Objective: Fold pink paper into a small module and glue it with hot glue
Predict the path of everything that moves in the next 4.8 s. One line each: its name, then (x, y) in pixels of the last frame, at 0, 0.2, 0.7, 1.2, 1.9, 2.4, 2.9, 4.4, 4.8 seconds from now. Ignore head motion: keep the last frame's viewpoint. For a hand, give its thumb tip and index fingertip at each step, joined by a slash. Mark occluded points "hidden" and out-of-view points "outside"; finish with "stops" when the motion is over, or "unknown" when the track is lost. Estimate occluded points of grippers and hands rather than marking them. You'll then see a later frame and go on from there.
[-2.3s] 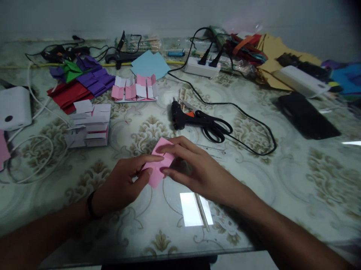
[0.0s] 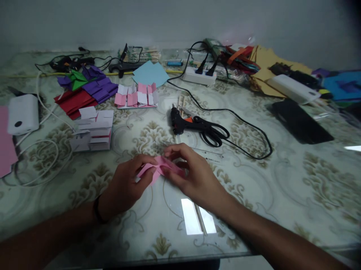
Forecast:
folded pink paper piece: (160, 167) (160, 168) (156, 168) (155, 168) (156, 169) (155, 171) (158, 180) (164, 160) hidden
left hand: (150, 168)/(156, 165) (152, 168)/(154, 156) (149, 162)/(148, 152) (147, 159)/(146, 150) (150, 164)/(151, 153) (147, 167)/(154, 158) (155, 174)/(159, 168) (148, 150)/(151, 146) unknown
right hand: (166, 168)/(163, 155) (164, 171)/(156, 158) (170, 176)/(153, 163) (169, 178)/(149, 160) (167, 172)/(154, 167) (166, 168)/(161, 171) (164, 170)/(163, 174) (160, 161)/(164, 137) unknown

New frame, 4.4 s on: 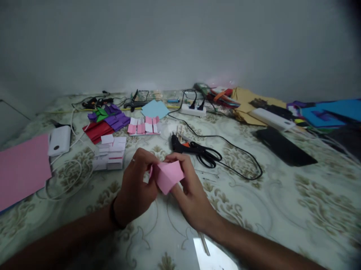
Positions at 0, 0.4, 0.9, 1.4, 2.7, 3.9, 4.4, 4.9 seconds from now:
folded pink paper piece: (168, 175) (193, 107) (189, 112) (175, 107) (161, 179) (159, 178) (160, 181) (160, 183)
left hand: (156, 168)/(158, 165) (165, 95)/(174, 91) (169, 103)/(171, 101) (157, 103)/(161, 80) (157, 171)/(156, 168) (155, 170)/(157, 173) (156, 175)/(157, 169) (157, 174)/(155, 178)
right hand: (165, 176)/(167, 159) (159, 108)/(175, 84) (163, 107)/(171, 85) (169, 112)/(167, 86) (168, 173)/(164, 175) (160, 171)/(163, 180) (161, 173)/(164, 181) (160, 174)/(161, 181)

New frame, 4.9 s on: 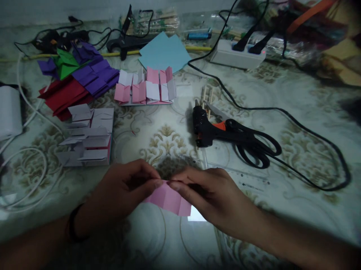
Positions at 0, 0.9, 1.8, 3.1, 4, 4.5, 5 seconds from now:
folded pink paper piece: (168, 198) (164, 192) (157, 186) (156, 189) (173, 236) (171, 269) outside
left hand: (162, 180)/(159, 185) (154, 182)/(158, 177) (115, 200)/(148, 198) (134, 216)/(152, 197) (160, 217)/(164, 220) (161, 233)/(162, 242) (155, 245)/(155, 251)
right hand: (168, 182)/(169, 192) (173, 177)/(172, 182) (180, 225)/(163, 198) (188, 252)/(174, 216) (170, 228)/(178, 240) (166, 244)/(175, 257) (168, 256)/outside

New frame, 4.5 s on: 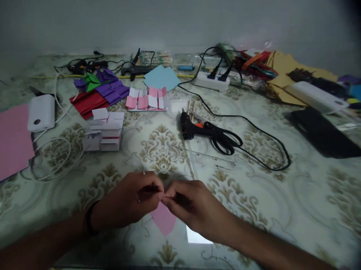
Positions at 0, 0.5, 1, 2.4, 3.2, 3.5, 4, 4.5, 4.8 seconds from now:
folded pink paper piece: (164, 214) (167, 220) (173, 213) (162, 204) (163, 217) (162, 219) (160, 201) (163, 203) (170, 215)
left hand: (158, 193)/(158, 200) (152, 203)/(153, 205) (156, 199)/(153, 205) (152, 185)/(150, 198) (162, 203)/(149, 218) (162, 201)/(147, 218) (157, 185)/(143, 202) (160, 190)/(161, 189) (160, 194)/(160, 196)
right hand: (160, 198)/(167, 207) (162, 204)/(164, 212) (164, 197)/(174, 204) (174, 191)/(182, 200) (172, 204)/(177, 211) (172, 205)/(176, 210) (182, 187)/(187, 191) (166, 192)/(169, 194) (172, 191)/(166, 197)

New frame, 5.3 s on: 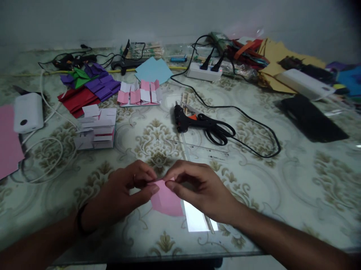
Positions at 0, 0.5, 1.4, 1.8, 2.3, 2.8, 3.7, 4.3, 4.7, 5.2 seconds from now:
folded pink paper piece: (165, 197) (164, 191) (163, 198) (162, 203) (160, 211) (157, 193) (163, 189) (162, 172) (158, 180) (160, 180)
left hand: (156, 186)/(158, 185) (155, 183)/(157, 192) (153, 185)/(159, 195) (158, 190)/(159, 202) (155, 193)/(151, 209) (150, 174)/(145, 191) (154, 183)/(159, 180) (153, 180)/(157, 180) (152, 173)/(148, 163) (158, 187)/(156, 157)
right hand: (167, 183)/(164, 185) (165, 179)/(164, 174) (156, 187)/(166, 190) (153, 194)/(164, 197) (153, 202)/(161, 205) (165, 177)/(169, 183) (160, 205)/(147, 197) (163, 181)/(164, 186) (162, 192)/(161, 198) (166, 188)/(163, 177)

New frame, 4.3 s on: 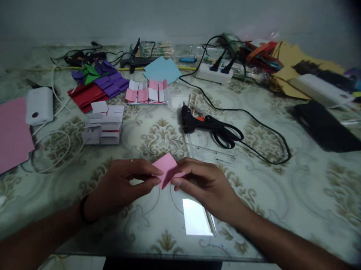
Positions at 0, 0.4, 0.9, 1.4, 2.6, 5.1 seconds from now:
folded pink paper piece: (167, 170) (163, 178) (164, 179) (160, 190) (165, 198) (148, 184)
left hand: (158, 178)/(162, 178) (157, 171)/(154, 161) (162, 186)/(161, 156) (162, 182)/(165, 184) (161, 185)/(165, 187) (145, 178)/(157, 167)
right hand: (168, 180)/(169, 185) (167, 191)/(165, 196) (170, 187)/(168, 176) (167, 186)/(161, 169) (164, 186)/(173, 194) unknown

